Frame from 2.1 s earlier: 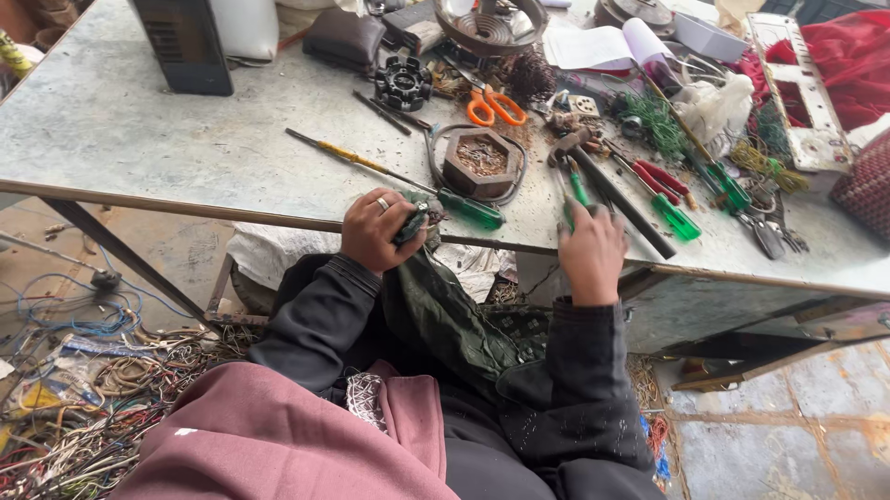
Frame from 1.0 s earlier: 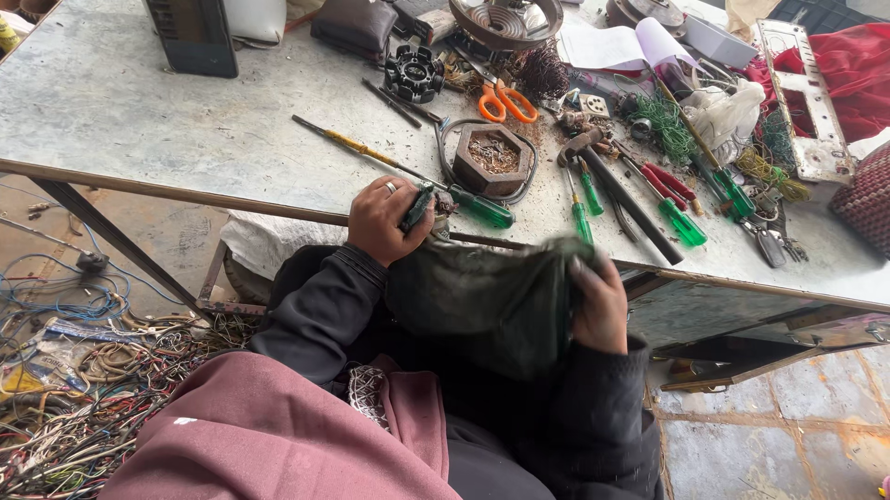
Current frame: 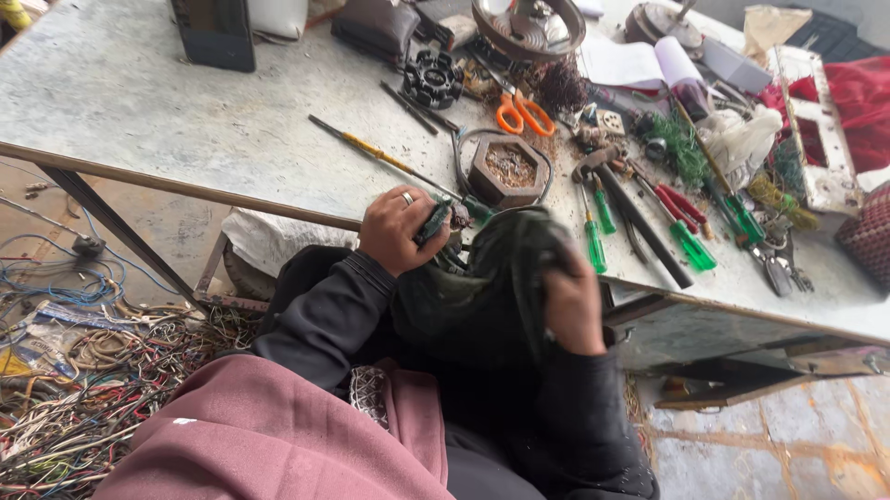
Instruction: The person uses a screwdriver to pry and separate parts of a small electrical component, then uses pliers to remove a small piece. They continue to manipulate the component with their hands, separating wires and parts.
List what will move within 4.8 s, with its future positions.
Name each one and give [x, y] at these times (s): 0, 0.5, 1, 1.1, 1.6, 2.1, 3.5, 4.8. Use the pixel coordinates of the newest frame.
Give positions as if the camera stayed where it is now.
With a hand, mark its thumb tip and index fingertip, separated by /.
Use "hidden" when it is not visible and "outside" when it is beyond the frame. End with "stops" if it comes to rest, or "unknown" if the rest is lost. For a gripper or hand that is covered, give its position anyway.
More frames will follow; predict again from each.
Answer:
dark green patterned cloth: [480, 285] [449, 272] [438, 283] [438, 284] [445, 286] [447, 290] [466, 290] [452, 303]
left hand: [446, 220]/[434, 206] [450, 216]/[437, 209] [463, 232]/[444, 212] [464, 232]/[444, 214] [466, 254]/[452, 222] [456, 263]/[444, 231] [446, 252]/[434, 233] [441, 239]/[428, 220]
right hand: [542, 266]/[534, 231] [472, 233]/[465, 203] [469, 222]/[469, 195] [471, 219]/[470, 195] [470, 214]/[467, 192] [468, 226]/[466, 198] [518, 249]/[518, 239] [458, 221]/[462, 199]

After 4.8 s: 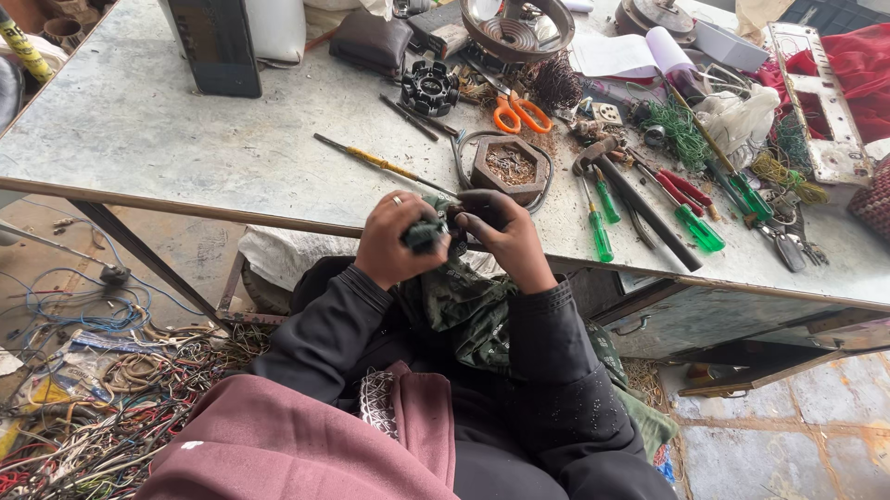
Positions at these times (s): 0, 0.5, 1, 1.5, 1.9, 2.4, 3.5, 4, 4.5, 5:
dark green patterned cloth: [459, 299] [470, 307] [458, 294] [456, 293] [451, 299] [427, 308] [447, 289] [446, 304] [451, 294] [463, 287]
small round motor stator: [448, 222] [454, 232] [442, 205] [438, 206] [425, 219] [402, 227] [444, 223] [427, 197] [427, 193] [434, 192]
small copper coil piece: hidden hidden hidden hidden hidden [414, 241] [464, 236] [484, 235] [503, 241] [522, 238]
left hand: [443, 238]/[430, 220] [450, 262]/[438, 232] [432, 213]/[407, 197] [424, 190]/[409, 194] [405, 172]/[393, 196] [360, 159]/[383, 187] [465, 218]/[433, 193] [435, 193]/[406, 180] [419, 173]/[398, 177] [422, 173]/[402, 179]
right hand: [459, 219]/[462, 197] [454, 210]/[459, 209] [468, 193]/[453, 178] [433, 234]/[441, 184] [427, 257]/[438, 191] [397, 264]/[430, 237] [454, 239]/[470, 228] [480, 241]/[490, 239] [514, 246]/[497, 233] [527, 243]/[521, 231]

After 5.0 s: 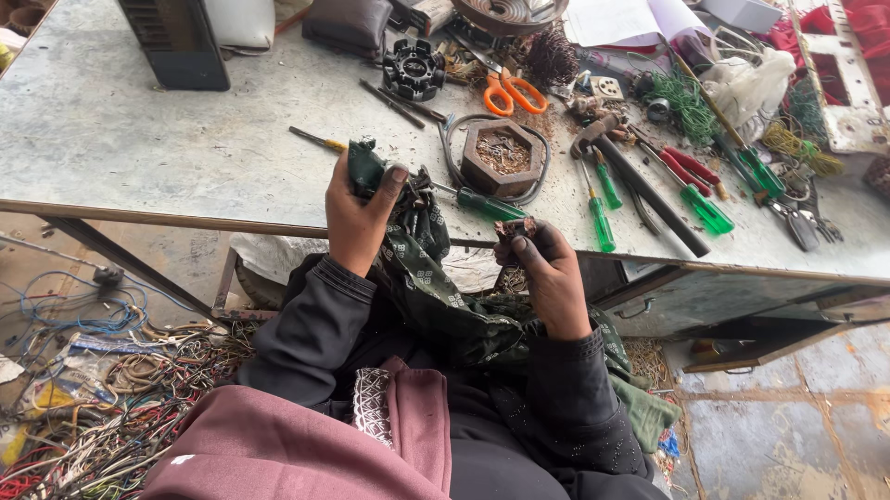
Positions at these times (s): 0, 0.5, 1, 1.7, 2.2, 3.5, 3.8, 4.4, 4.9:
dark green patterned cloth: [445, 303] [423, 278] [410, 264] [456, 255] [508, 363] stops
small copper coil piece: [515, 235] [491, 249] [448, 288] [466, 274] [476, 254] [485, 259] [482, 265] [476, 264] [471, 267]
left hand: [400, 172]/[381, 177] [402, 177]/[382, 171] [404, 168]/[381, 171] [396, 162]/[376, 173] [387, 158]/[324, 126] [489, 283]/[466, 262] [481, 278]/[459, 265] [494, 283]/[467, 259] [472, 265]/[461, 259]
right hand: [520, 239]/[513, 227] [493, 257]/[487, 230] [464, 303]/[452, 280] [496, 283]/[466, 269] [503, 256]/[475, 257] [486, 265]/[481, 243] [489, 269]/[475, 251] [483, 266]/[469, 248] [479, 263]/[460, 242]

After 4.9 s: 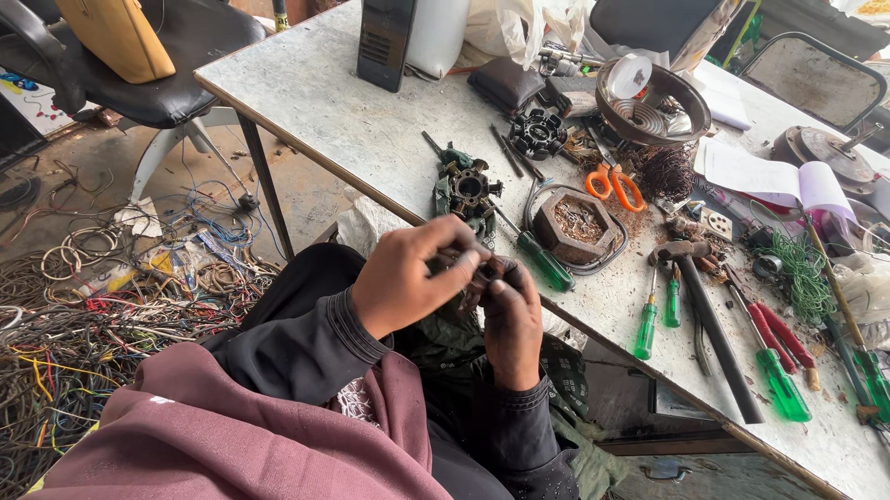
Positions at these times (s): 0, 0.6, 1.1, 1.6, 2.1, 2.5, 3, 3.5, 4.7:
left hand: [476, 255]/[471, 248] [447, 227]/[447, 190] [485, 295]/[482, 256] [468, 264]/[479, 245] [472, 268]/[481, 240] [470, 279]/[478, 256] [468, 286]/[478, 265] [459, 266]/[470, 253] [457, 274]/[474, 271]
right hand: [498, 284]/[492, 260] [501, 279]/[502, 249] [499, 289]/[507, 267] [490, 287]/[493, 258] [492, 286]/[494, 263] [470, 291]/[489, 266] [489, 286]/[495, 282] [505, 274]/[509, 270] [502, 278]/[506, 274]

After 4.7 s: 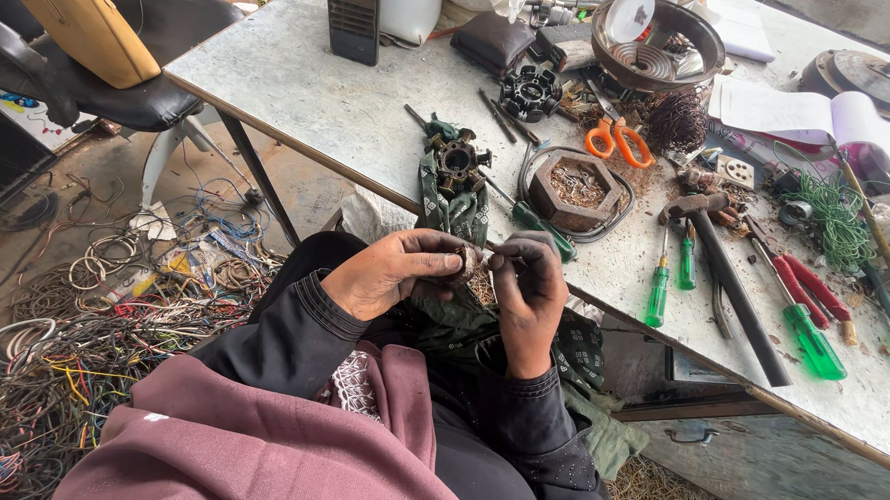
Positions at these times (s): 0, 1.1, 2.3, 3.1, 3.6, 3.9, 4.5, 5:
dark green patterned cloth: [452, 312] [452, 312] [452, 312] [452, 312] [452, 312] [452, 312] [452, 312] [484, 308]
small copper coil piece: [467, 260] [456, 247] [478, 254] [483, 259] [512, 277] [534, 280] [590, 182] [580, 178]
left hand: [451, 257]/[470, 252] [444, 236]/[450, 223] [461, 260]/[465, 230] [461, 263]/[466, 237] [493, 280]/[504, 253] [520, 277]/[524, 255] [591, 182]/[575, 169] [458, 136]/[444, 89]
right hand: [499, 256]/[503, 252] [466, 265]/[478, 230] [508, 264]/[495, 238] [510, 271]/[498, 240] [510, 299]/[527, 268] [527, 301]/[546, 266] [586, 303]/[630, 264] [590, 296]/[620, 264]

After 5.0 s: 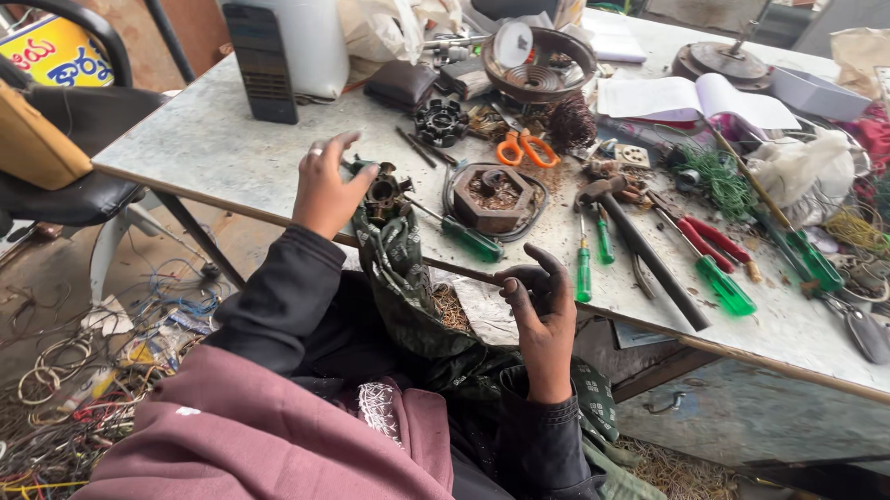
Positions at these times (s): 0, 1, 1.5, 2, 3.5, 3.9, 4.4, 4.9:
dark green patterned cloth: [417, 312] [407, 318] [414, 310] [410, 313] [396, 293] [374, 302] stops
small round motor stator: [382, 192] [408, 217] [412, 223] [406, 221] [407, 215] [416, 232] [420, 229] [425, 224]
long green-handled screwdriver with yellow sleeve: [420, 207] [420, 207] [420, 207] [420, 207] [420, 207] [420, 207] [417, 214] [453, 231]
left hand: [376, 169]/[355, 132] [418, 250]/[382, 172] [402, 213]/[390, 179] [394, 188]/[393, 182] [408, 190]/[407, 175] [420, 194]/[416, 192] [416, 195]/[415, 188] [416, 193]/[415, 180]
right hand: [509, 282]/[530, 249] [467, 284]/[473, 256] [464, 285]/[470, 257] [460, 285]/[468, 259] [459, 290]/[464, 260] [462, 285]/[470, 257] [460, 263]/[468, 241] [497, 318]/[510, 301]

